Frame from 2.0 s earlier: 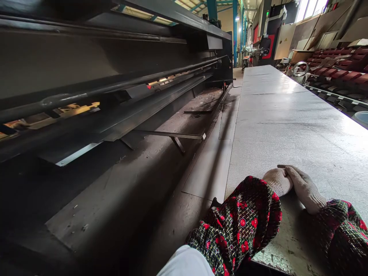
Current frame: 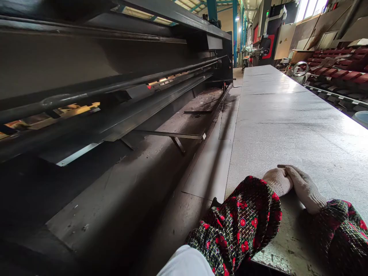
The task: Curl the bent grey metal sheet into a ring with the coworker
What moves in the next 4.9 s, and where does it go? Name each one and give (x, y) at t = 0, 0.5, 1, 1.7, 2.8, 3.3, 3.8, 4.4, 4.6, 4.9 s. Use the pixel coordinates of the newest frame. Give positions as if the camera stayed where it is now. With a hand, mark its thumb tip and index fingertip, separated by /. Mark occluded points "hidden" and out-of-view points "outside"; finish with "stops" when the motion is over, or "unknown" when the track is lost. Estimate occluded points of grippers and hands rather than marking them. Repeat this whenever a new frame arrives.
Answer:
right hand: (287, 168)/(278, 165) (288, 169)/(278, 165) (287, 169)/(279, 167) (287, 169)/(279, 167) (297, 165)/(282, 164) (308, 164)/(297, 167) (314, 164)/(296, 163) (336, 164)/(306, 157) (333, 163)/(303, 156) (341, 164)/(308, 156)

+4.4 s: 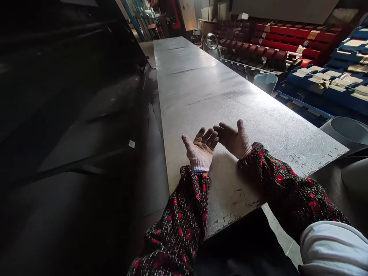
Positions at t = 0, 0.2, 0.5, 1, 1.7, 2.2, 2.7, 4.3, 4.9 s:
left hand: (182, 138)/(203, 130) (181, 137)/(202, 130) (182, 137)/(201, 133) (185, 135)/(200, 134) (185, 136)/(199, 134) (217, 142)/(220, 147) (218, 141)/(221, 145) unknown
right hand: (240, 122)/(221, 125) (238, 122)/(219, 125) (242, 120)/(221, 124) (238, 121)/(217, 122) (236, 121)/(216, 121) (212, 139)/(206, 140) stops

